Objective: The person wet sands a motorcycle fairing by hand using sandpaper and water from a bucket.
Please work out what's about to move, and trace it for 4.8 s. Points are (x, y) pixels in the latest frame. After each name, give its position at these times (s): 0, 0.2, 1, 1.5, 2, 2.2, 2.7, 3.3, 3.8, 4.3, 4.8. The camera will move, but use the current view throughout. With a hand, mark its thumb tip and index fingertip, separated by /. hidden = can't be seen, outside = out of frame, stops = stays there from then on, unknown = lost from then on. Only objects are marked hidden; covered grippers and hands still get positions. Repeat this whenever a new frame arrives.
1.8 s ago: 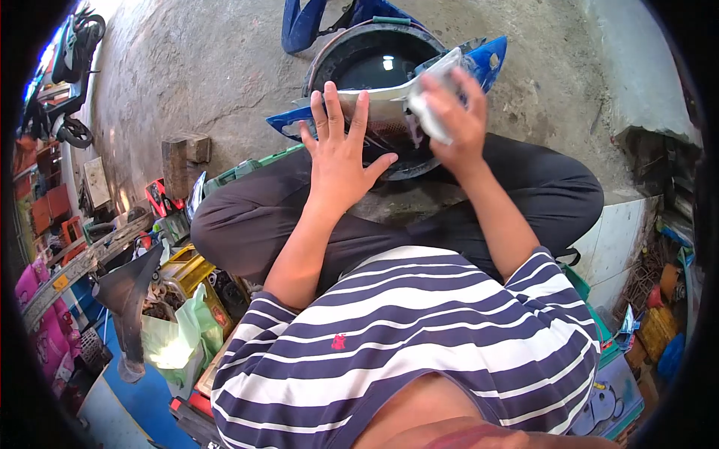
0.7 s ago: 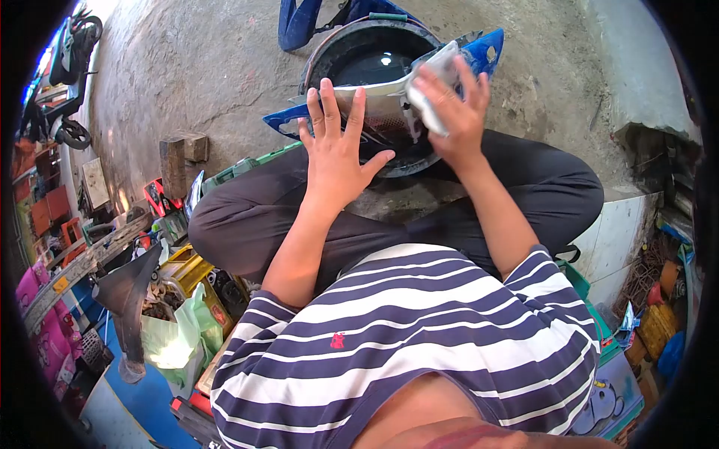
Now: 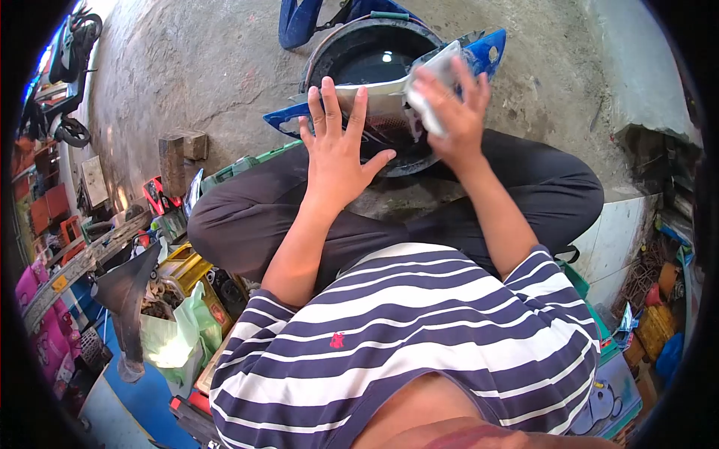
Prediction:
folded sandpaper sheet: (426, 104) (447, 93) (432, 105) (420, 108) (456, 81) (427, 111) (467, 77) (461, 81) (427, 105) (431, 101) (455, 82)
right hand: (425, 113)/(414, 85) (446, 98)/(437, 69) (428, 109)/(420, 80) (424, 114)/(410, 87) (450, 88)/(442, 59) (437, 116)/(418, 88) (466, 86)/(453, 54) (460, 85)/(449, 53) (430, 114)/(418, 82) (432, 105)/(420, 80) (452, 89)/(440, 60)

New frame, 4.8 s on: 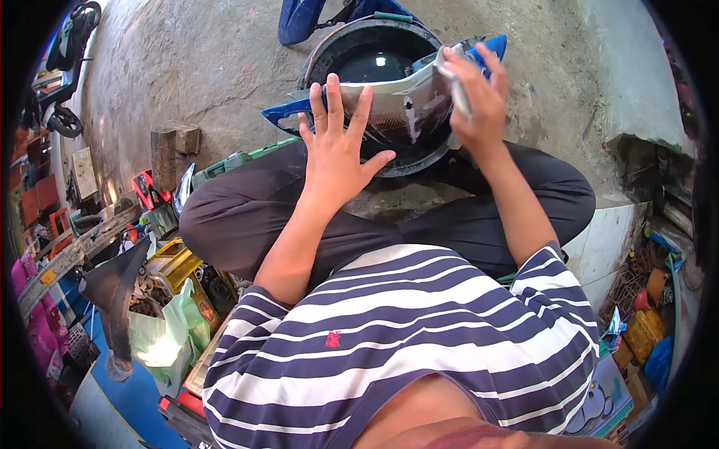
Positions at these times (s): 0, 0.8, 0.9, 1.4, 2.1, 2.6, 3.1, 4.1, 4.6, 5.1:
folded sandpaper sheet: (457, 86) (433, 102) (421, 109) (463, 81) (460, 85) (443, 94) (414, 112) (446, 92) (418, 108) (461, 84)
right hand: (453, 93)/(445, 64) (431, 112)/(424, 80) (424, 122)/(415, 91) (453, 89)/(445, 63) (456, 87)/(448, 58) (443, 101)/(436, 73) (415, 125)/(409, 97) (445, 100)/(438, 70) (426, 120)/(412, 95) (455, 88)/(448, 60)

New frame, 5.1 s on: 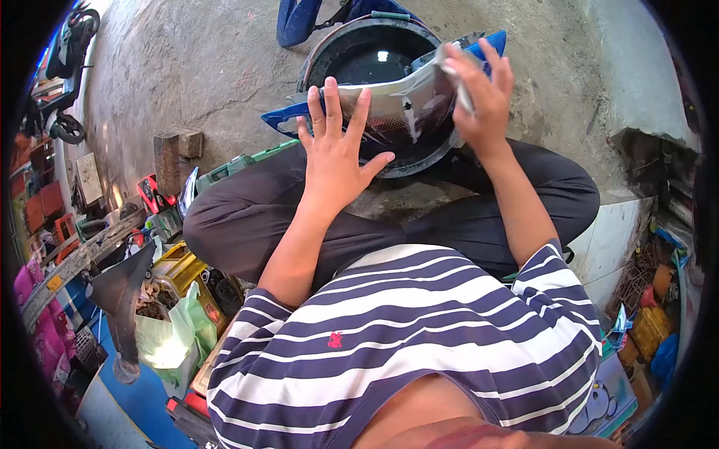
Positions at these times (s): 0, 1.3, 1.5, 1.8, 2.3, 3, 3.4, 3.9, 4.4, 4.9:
folded sandpaper sheet: (460, 82) (422, 105) (461, 80) (444, 93) (435, 97) (469, 78) (464, 81) (451, 88) (413, 111) (456, 83)
right hand: (454, 86)/(446, 59) (427, 112)/(415, 87) (446, 96)/(438, 66) (442, 96)/(431, 69) (437, 104)/(429, 74) (456, 81)/(450, 55) (451, 88)/(444, 59) (447, 91)/(443, 66) (420, 124)/(408, 97) (453, 87)/(447, 61)

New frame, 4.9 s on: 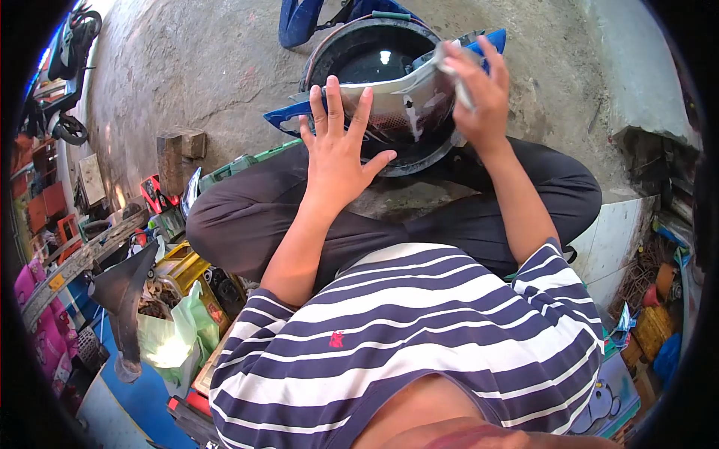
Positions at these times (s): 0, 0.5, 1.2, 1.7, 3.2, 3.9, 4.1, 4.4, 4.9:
folded sandpaper sheet: (457, 81) (443, 90) (459, 77) (441, 88) (444, 88) (458, 78) (427, 100) (413, 112) (464, 79)
right hand: (454, 85)/(448, 60) (443, 96)/(433, 69) (454, 80)/(445, 55) (441, 99)/(437, 68) (441, 91)/(438, 67) (455, 81)/(450, 55) (434, 105)/(425, 82) (416, 125)/(409, 101) (455, 88)/(448, 65)

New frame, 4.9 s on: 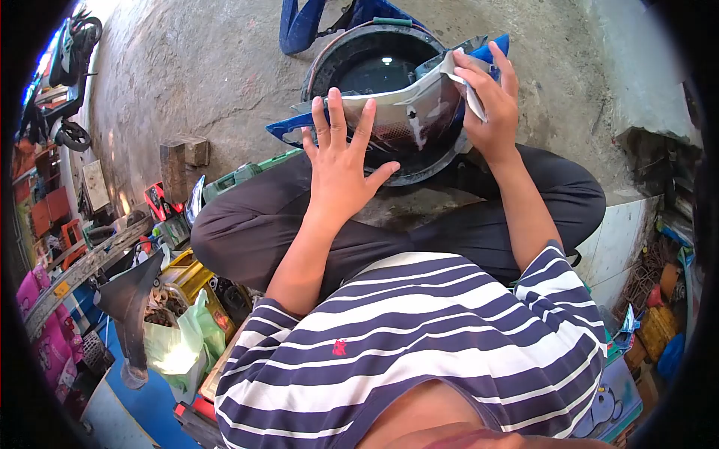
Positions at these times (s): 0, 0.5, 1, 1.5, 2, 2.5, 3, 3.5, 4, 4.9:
folded sandpaper sheet: (467, 89) (434, 117) (442, 110) (451, 100) (418, 124) (449, 105) (468, 96) (423, 122) (428, 118) (472, 89)
right hand: (459, 97)/(451, 74) (437, 125)/(429, 98) (440, 111)/(436, 90) (446, 102)/(444, 79) (426, 131)/(418, 107) (448, 107)/(440, 84) (458, 95)/(452, 76) (425, 128)/(417, 108) (432, 124)/(422, 102) (456, 94)/(452, 72)

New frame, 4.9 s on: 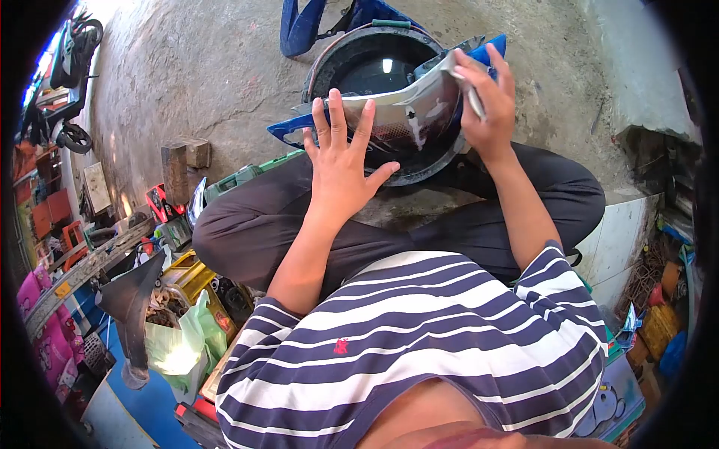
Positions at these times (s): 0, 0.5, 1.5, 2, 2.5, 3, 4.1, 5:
blue and silver motorcycle fairing: (397, 117) (399, 119) (403, 123) (387, 106) (369, 97) (338, 94) (338, 99) (341, 102)
folded sandpaper sheet: (470, 89) (444, 107) (491, 103) (489, 104) (445, 112) (406, 115) (399, 111) (400, 110)
right hand: (454, 93)/(449, 72) (441, 108)/(437, 86) (487, 103)/(482, 89) (482, 106)/(475, 97) (444, 123)/(439, 107) (416, 127)/(413, 121) (410, 119)/(409, 118) (410, 119)/(409, 119)

